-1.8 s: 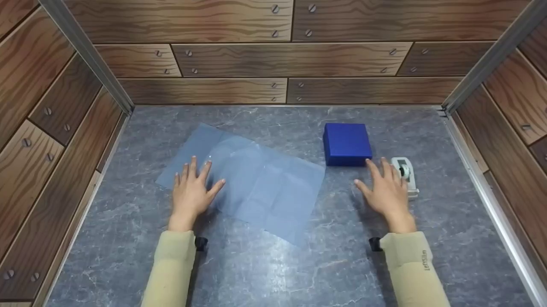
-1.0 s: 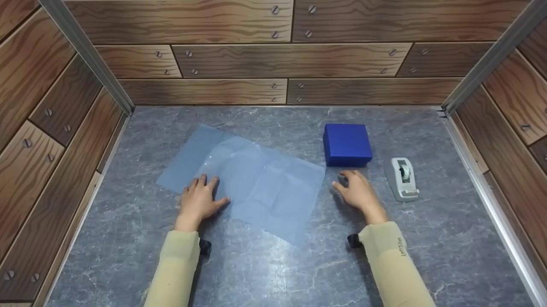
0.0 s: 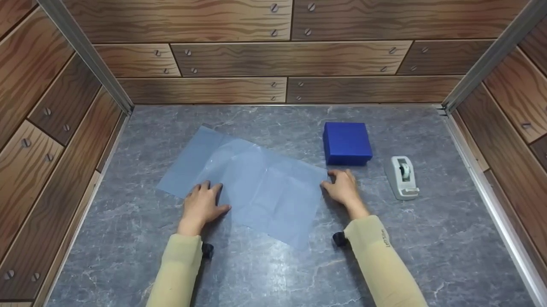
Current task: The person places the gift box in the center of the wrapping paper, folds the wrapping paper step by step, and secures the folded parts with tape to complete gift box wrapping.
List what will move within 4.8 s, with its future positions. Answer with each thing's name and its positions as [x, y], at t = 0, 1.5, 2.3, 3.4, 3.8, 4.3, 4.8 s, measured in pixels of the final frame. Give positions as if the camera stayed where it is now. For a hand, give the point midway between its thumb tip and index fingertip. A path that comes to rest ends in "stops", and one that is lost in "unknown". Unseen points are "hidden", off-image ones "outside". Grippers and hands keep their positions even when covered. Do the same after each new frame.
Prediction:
light blue wrapping paper: [247, 184] [251, 187] [261, 192] [261, 193] [266, 194] [282, 199] [292, 206]
left hand: [235, 198] [211, 182] [198, 186] [196, 183] [200, 179] [210, 193] [220, 218]
right hand: [332, 180] [331, 196] [339, 197] [340, 196] [347, 193] [367, 193] [375, 192]

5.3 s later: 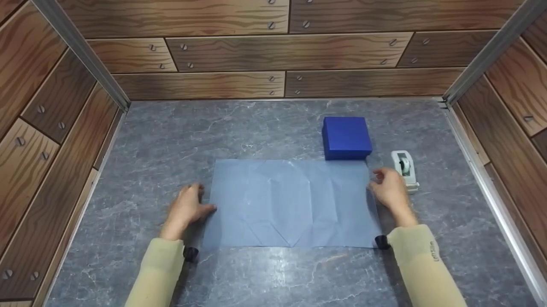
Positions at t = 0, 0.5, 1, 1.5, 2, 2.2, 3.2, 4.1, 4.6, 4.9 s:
left hand: [220, 199] [243, 202] [241, 201] [241, 201] [241, 201] [241, 201] [243, 176] [280, 164] [294, 160] [303, 158]
right hand: [376, 180] [352, 186] stops

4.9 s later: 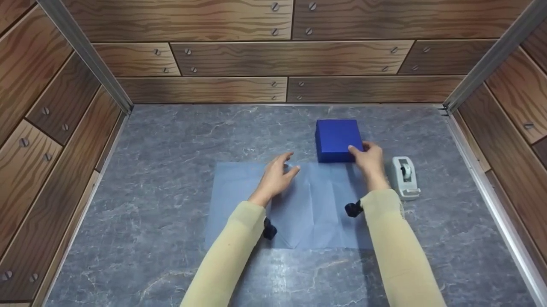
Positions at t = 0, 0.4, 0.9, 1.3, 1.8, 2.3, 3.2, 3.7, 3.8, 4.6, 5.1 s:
dark blue gift box: [338, 140] [330, 141] [319, 142] [316, 143] [303, 149] [296, 166] [292, 177] [292, 177] [293, 178] [292, 195] [292, 200]
left hand: [304, 162] [310, 157] [307, 157] [303, 154] [290, 155] [284, 172] [280, 179] [281, 177] [281, 178] [280, 195] [280, 200]
right hand: [362, 148] [352, 148] [343, 151] [339, 153] [328, 159] [321, 177] [321, 177] [319, 178] [319, 179] [319, 196] [319, 201]

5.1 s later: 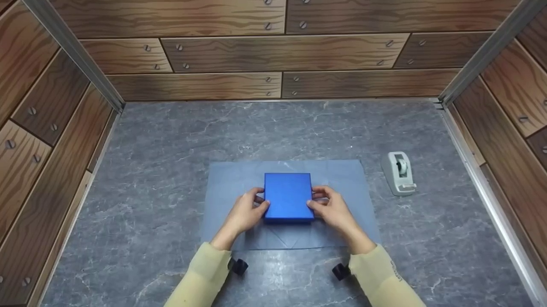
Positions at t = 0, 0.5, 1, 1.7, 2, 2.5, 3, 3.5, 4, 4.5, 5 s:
light blue wrapping paper: [288, 204] [289, 204] [288, 196] [288, 187] stops
dark blue gift box: [288, 197] [289, 198] [289, 189] [288, 180] stops
left hand: [276, 197] [267, 197] [264, 196] [262, 184] [269, 178] [275, 179] stops

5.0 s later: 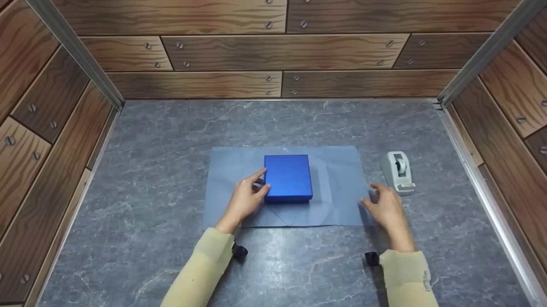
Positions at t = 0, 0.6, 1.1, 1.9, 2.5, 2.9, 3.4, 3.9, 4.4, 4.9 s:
right hand: [372, 195] [371, 207] [370, 206] [368, 207] [367, 207] [368, 209] [374, 198] [364, 194] [335, 190] [312, 192]

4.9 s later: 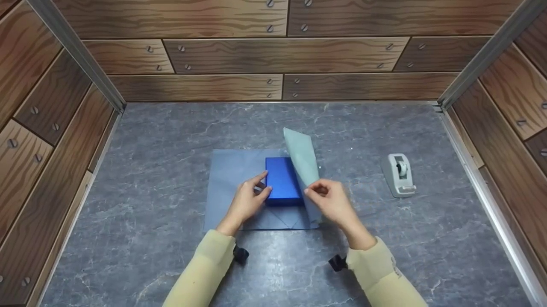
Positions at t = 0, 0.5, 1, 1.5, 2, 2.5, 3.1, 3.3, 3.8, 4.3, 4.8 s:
dark blue gift box: [285, 181] [285, 181] [285, 181] [285, 181] [285, 181] [270, 176] stops
right hand: [313, 194] [302, 196] [297, 197] [311, 186] [311, 184] [309, 185] [313, 181] stops

